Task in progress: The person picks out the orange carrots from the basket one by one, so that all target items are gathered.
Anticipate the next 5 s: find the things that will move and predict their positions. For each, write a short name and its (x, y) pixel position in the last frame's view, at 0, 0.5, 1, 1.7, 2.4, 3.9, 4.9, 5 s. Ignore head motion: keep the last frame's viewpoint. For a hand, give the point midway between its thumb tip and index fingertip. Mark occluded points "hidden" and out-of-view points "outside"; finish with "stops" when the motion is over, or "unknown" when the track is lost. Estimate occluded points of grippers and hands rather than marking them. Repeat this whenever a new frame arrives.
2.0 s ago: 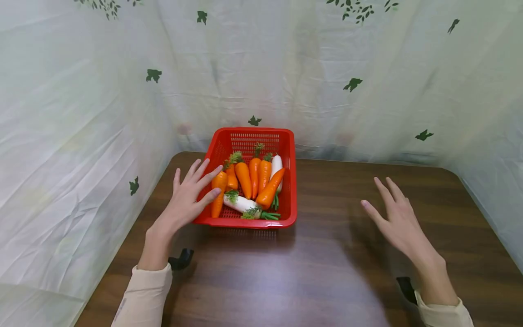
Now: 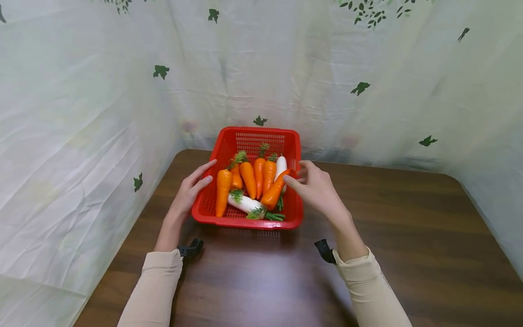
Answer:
orange carrot: (274, 193) (274, 193) (270, 196) (270, 186) (271, 176) (322, 177) (331, 187) (331, 187)
right hand: (284, 170) (270, 176) (270, 177) (266, 180) (264, 180) (315, 180) (326, 187) (328, 186)

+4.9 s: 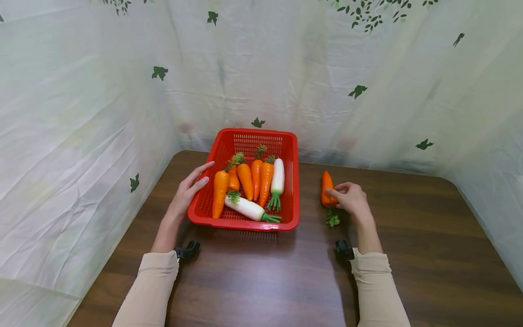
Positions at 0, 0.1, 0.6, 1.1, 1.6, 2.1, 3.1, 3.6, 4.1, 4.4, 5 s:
orange carrot: (220, 193) (220, 193) (220, 193) (220, 193) (220, 193) (220, 193) (220, 193) (216, 193) (221, 187) (237, 177) (269, 180)
right hand: (323, 189) (325, 188) (323, 175) (302, 166) (279, 157) (248, 148) (219, 171) (210, 178) (215, 168) (231, 158) (266, 159)

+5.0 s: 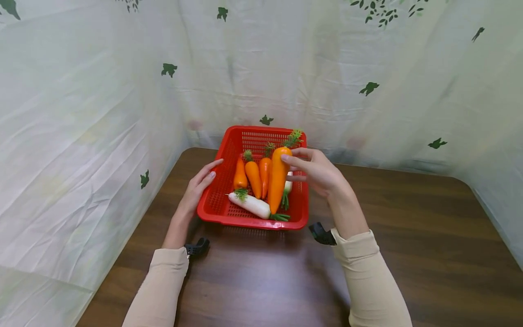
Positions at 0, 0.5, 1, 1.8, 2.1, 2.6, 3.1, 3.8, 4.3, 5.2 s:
orange carrot: (279, 178) (299, 191) (335, 184) (358, 188) (358, 189) (361, 191) stops
right hand: (275, 157) (294, 169) (328, 164) (348, 169) (350, 173) (350, 178) (357, 172) (335, 160) (319, 159) (272, 153)

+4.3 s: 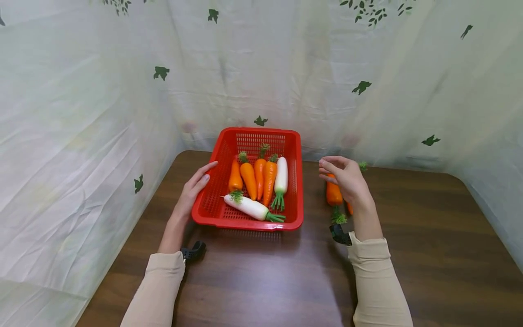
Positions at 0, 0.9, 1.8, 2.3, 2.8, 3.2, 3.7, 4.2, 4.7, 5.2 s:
orange carrot: (270, 182) (270, 182) (266, 185) (267, 187) (265, 182) (265, 170) (278, 164) (291, 179) (304, 177) (341, 177)
right hand: (313, 159) (266, 154) (259, 167) (258, 172) (256, 165) (261, 152) (280, 144) (290, 155) (302, 156) (338, 158)

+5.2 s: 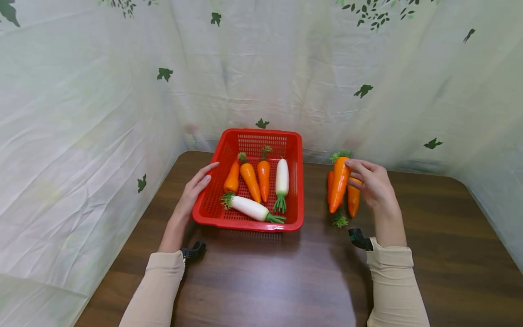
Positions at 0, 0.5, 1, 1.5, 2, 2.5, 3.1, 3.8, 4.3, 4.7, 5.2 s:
orange carrot: (339, 183) (361, 189) (373, 195) (371, 199) stops
right hand: (338, 162) (364, 166) (373, 173) (370, 179) (377, 181) (385, 173) (332, 159) (298, 144) (259, 143) (237, 155) (228, 166)

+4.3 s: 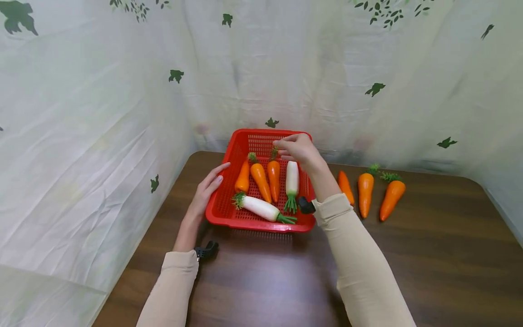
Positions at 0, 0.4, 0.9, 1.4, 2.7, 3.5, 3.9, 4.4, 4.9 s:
orange carrot: (243, 178) (243, 178) (243, 178) (240, 176) (272, 159) (329, 159) (376, 164) (416, 176) (417, 192)
right hand: (270, 143) (249, 155) (238, 166) (234, 174) (267, 164) (326, 163) (372, 169) (408, 181) (413, 196)

